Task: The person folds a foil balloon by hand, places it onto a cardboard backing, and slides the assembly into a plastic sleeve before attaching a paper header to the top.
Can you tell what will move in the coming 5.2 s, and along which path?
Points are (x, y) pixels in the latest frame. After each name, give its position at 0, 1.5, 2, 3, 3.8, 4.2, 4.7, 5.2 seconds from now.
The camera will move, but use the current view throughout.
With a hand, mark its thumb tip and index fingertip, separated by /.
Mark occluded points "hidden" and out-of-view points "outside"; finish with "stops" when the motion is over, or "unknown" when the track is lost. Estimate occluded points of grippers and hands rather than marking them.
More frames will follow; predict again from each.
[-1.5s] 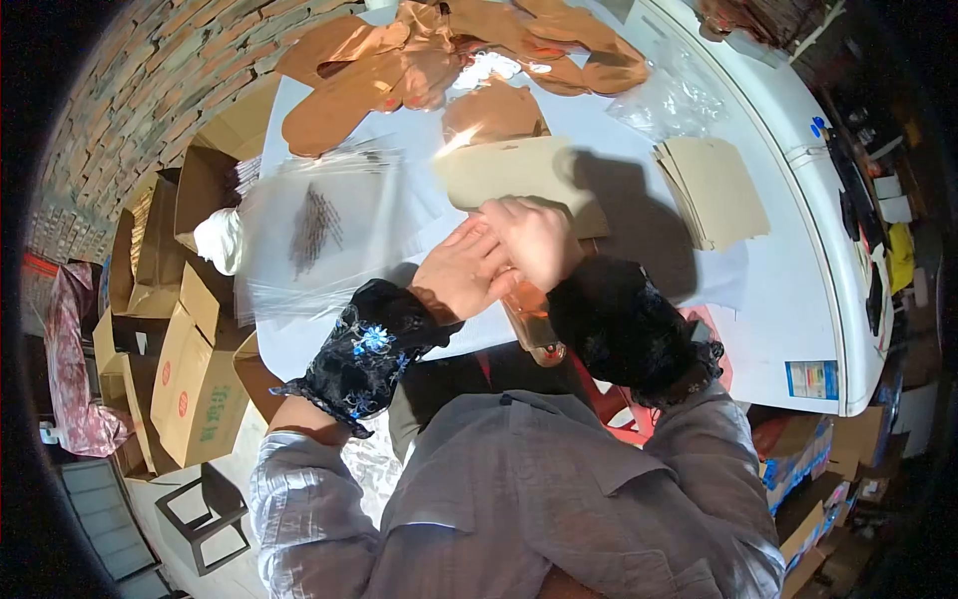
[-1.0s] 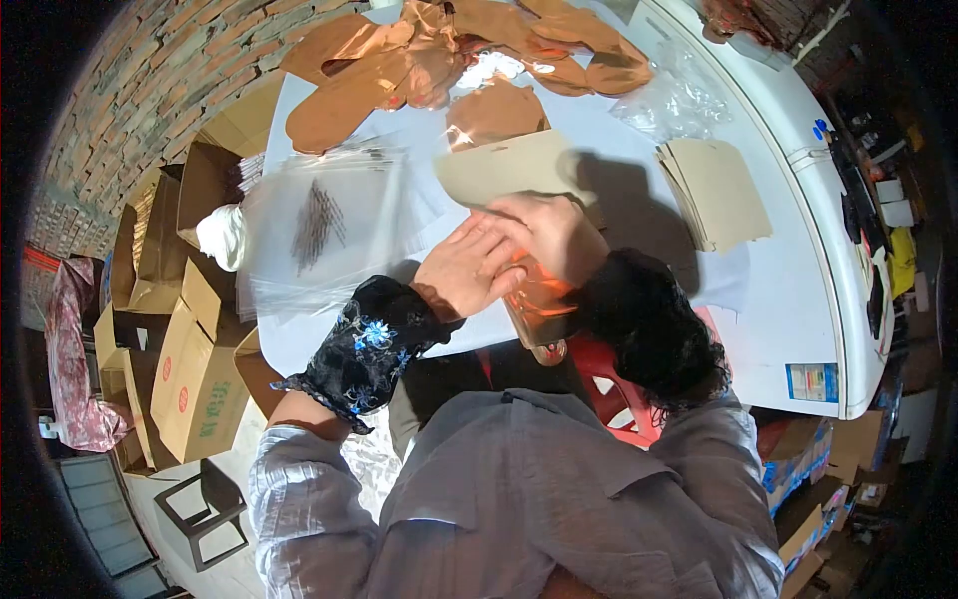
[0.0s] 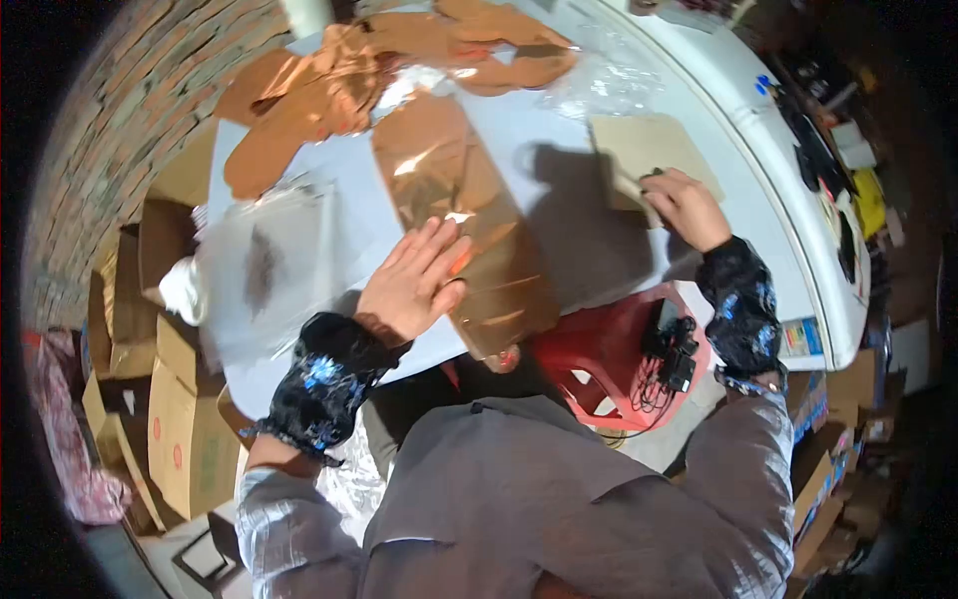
copper foil balloon: (465, 228) (465, 228) (465, 228) (465, 228) (465, 228) (465, 228) (462, 230) (450, 177)
beige cardboard backing card: (653, 160) (448, 193) stops
left hand: (457, 285)/(463, 238) (450, 335)/(447, 279) (466, 357)/(484, 290) (455, 358)/(442, 272) (443, 286)/(457, 233) (424, 283)/(450, 249) (431, 269)/(443, 246) (419, 230)/(421, 222)
right hand: (651, 193)/(650, 187) (434, 216)/(426, 203) (441, 210)/(423, 200) (432, 222)/(411, 201) (442, 192)/(416, 185) (444, 190)/(419, 188) (441, 174)/(416, 173) (467, 142)/(438, 156)

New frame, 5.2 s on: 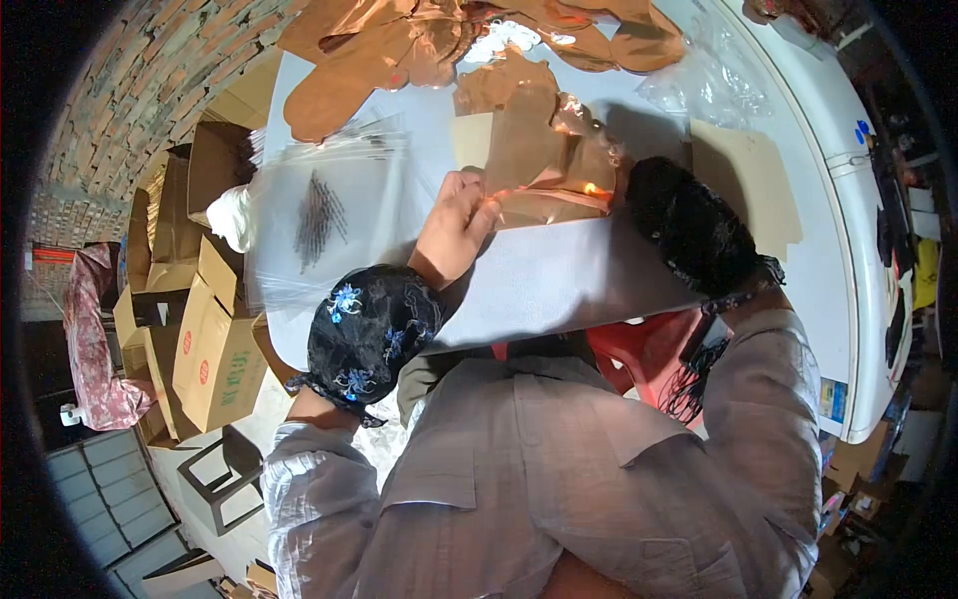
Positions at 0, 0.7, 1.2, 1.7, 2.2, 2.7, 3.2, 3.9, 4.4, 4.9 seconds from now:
copper foil balloon: (539, 162) (542, 166) (527, 164) (517, 163) (499, 97) stops
beige cardboard backing card: (531, 165) (531, 165) (531, 165) (531, 165) (531, 165) (531, 165) (530, 155) (548, 125) (520, 182) (513, 182)
left hand: (495, 209)/(498, 200) (492, 218)/(482, 192) (472, 204)/(460, 185) (541, 276)/(526, 218) (548, 265)/(532, 208) (547, 267)/(530, 209) unknown
right hand: (560, 121)/(525, 127) (587, 103)/(552, 97) (558, 260)/(542, 204) (561, 259)/(538, 206) (556, 261)/(542, 205) (600, 186)/(604, 149) (600, 134)/(599, 135) (624, 122)/(619, 122) (578, 155)/(570, 121) (526, 183)/(518, 155)

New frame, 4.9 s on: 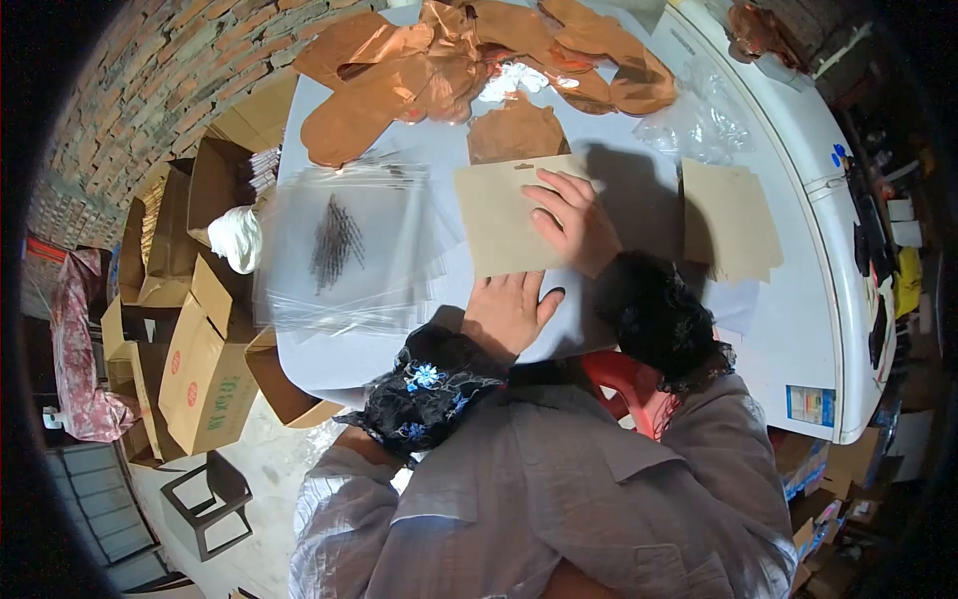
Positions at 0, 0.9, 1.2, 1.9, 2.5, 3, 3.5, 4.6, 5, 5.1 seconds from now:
copper foil balloon: (518, 133) (518, 133) (518, 133) (518, 133) (535, 131) (544, 195) (533, 199) (529, 135) stops
left hand: (558, 297)/(541, 254) (558, 296)/(540, 259) (558, 297)/(539, 260) (453, 173)/(448, 163) (505, 146)/(500, 140) (506, 208)/(536, 190) (507, 229)/(521, 213) (479, 147)/(481, 147) (480, 151)/(473, 153) (482, 147)/(472, 151)
right hand: (539, 217)/(532, 191) (532, 234)/(537, 206) (537, 230)/(536, 204) (533, 238)/(535, 204) (535, 236)/(535, 202) (535, 240)/(540, 209) (550, 231)/(555, 204) stops

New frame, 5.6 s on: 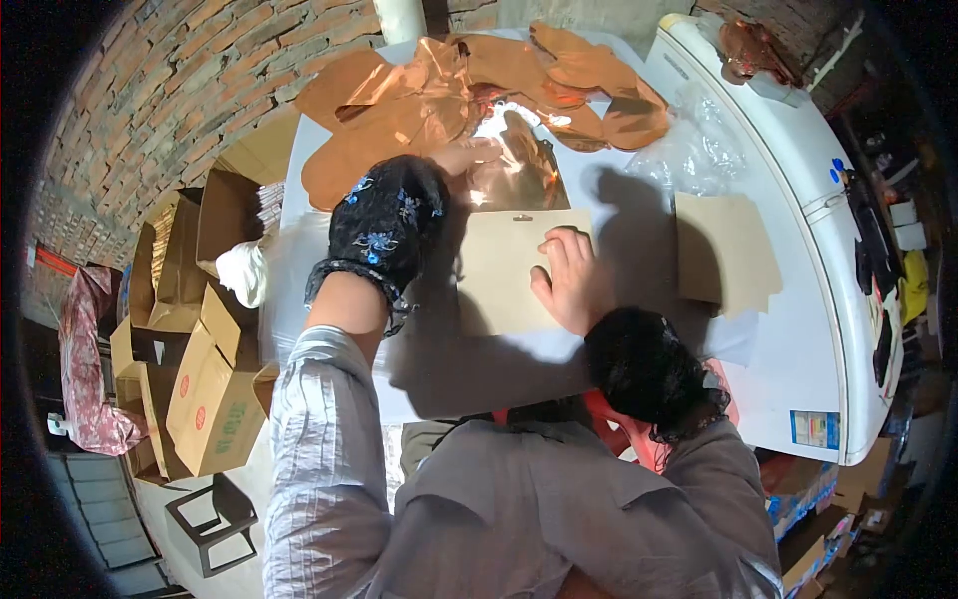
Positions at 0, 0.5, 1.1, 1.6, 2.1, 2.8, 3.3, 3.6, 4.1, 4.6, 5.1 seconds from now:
copper foil balloon: (516, 169) (531, 238) (521, 249) (520, 247) (514, 247) (538, 255) stops
beige cardboard backing card: (525, 271) (525, 271) (525, 271) (525, 271) (525, 271) (525, 271) (525, 271) (525, 271) (546, 281) (626, 336) (718, 251)
left hand: (502, 149)/(499, 157) (515, 264)/(534, 255) (516, 308)/(542, 287) (516, 312)/(539, 288) (518, 309)/(538, 284) (522, 271)/(523, 232) (517, 268)/(524, 230) (516, 267)/(520, 229) (524, 274)/(526, 233) stops
right hand: (543, 272)/(548, 253) (540, 275)/(552, 248) (574, 254)/(572, 240) (547, 270)/(556, 244) (535, 247)/(544, 211) (544, 258)/(555, 216) (589, 324)/(602, 277) (583, 325)/(598, 290) (605, 324)/(605, 293) (694, 358)/(690, 322) (762, 299)/(765, 275)

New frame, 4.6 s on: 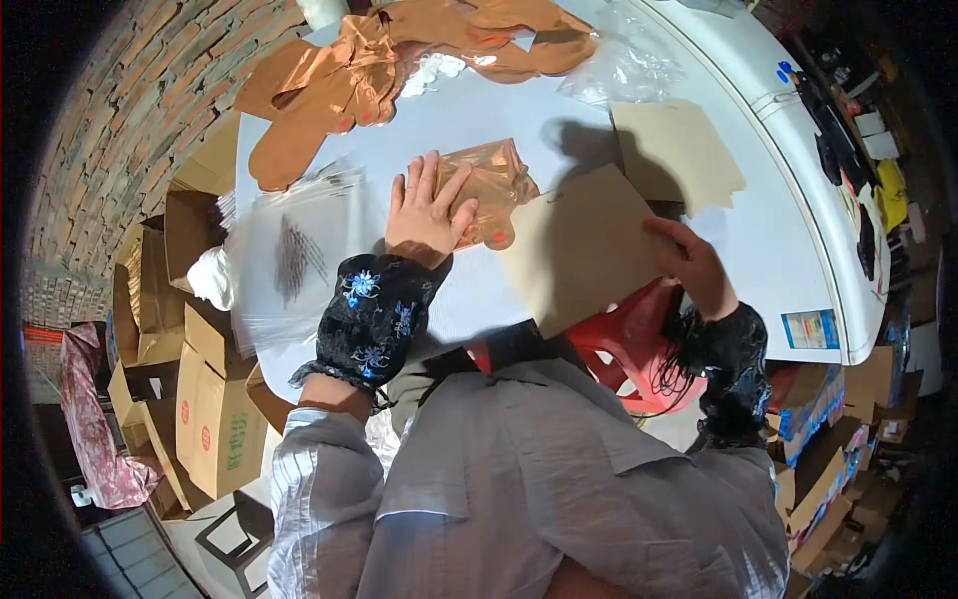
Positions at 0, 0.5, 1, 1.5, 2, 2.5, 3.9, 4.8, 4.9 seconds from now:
beige cardboard backing card: (587, 249) (668, 154) stops
left hand: (469, 205)/(464, 164) (469, 205)/(463, 164) (468, 203)/(464, 162) (471, 201)/(465, 160) (478, 212)/(468, 167) (474, 207)/(468, 167) (487, 227)/(483, 194) (487, 247)/(474, 207) (484, 244)/(474, 208)
right hand: (660, 257)/(648, 222) (723, 192)/(722, 169) (611, 204)/(610, 180) (526, 183)/(521, 165) (529, 195)/(518, 170) (496, 207)/(505, 202) (507, 240)/(495, 224) stops

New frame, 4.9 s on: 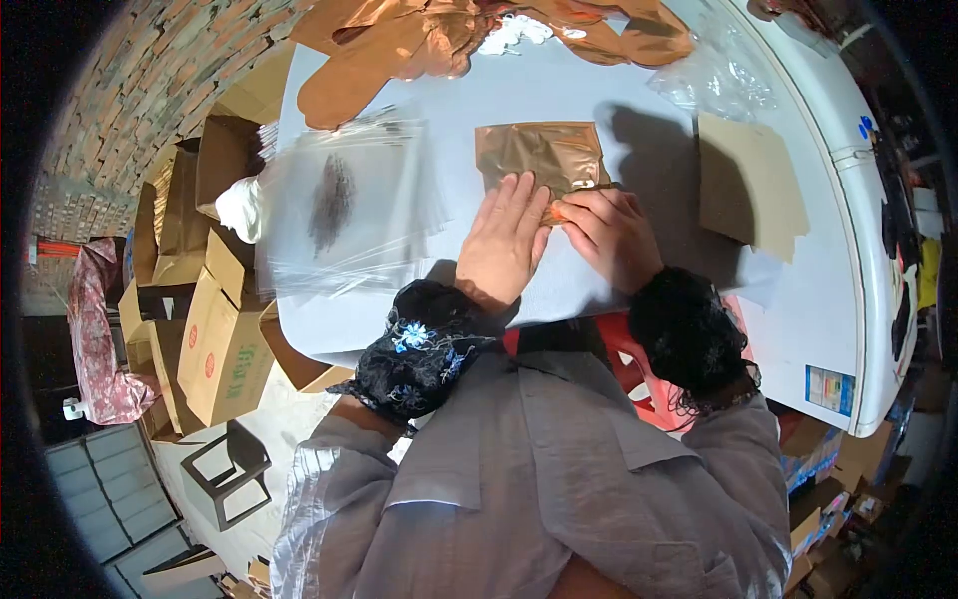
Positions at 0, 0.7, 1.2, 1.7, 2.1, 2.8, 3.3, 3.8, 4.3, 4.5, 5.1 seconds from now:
copper foil balloon: (540, 172) (542, 167) (542, 161) (540, 162) (584, 138) (545, 197) (554, 201) (769, 239) (731, 243) (727, 242) (601, 268)
beige cardboard backing card: (748, 181) (748, 181) (748, 181) (748, 181) (748, 181) (748, 181) (748, 181) (745, 166) (723, 180) (729, 186) (559, 241)
left hand: (545, 230)/(544, 189) (535, 229)/(550, 192) (545, 221)/(540, 199) (539, 212)/(534, 197) (459, 140)/(456, 125) (499, 175)/(508, 178) (499, 177)/(507, 188) (698, 180)/(687, 197) (675, 217)/(668, 218) (671, 211)/(663, 210) (537, 290)/(553, 280)
right hand: (571, 225)/(566, 210) (608, 218)/(604, 200) (577, 223)/(578, 209) (557, 195)/(545, 165) (618, 148)/(602, 147) (589, 196)/(566, 192) (595, 205)/(570, 198) (784, 270)/(775, 254) (736, 279)/(734, 259) (737, 276)/(727, 259) (620, 305)/(610, 286)

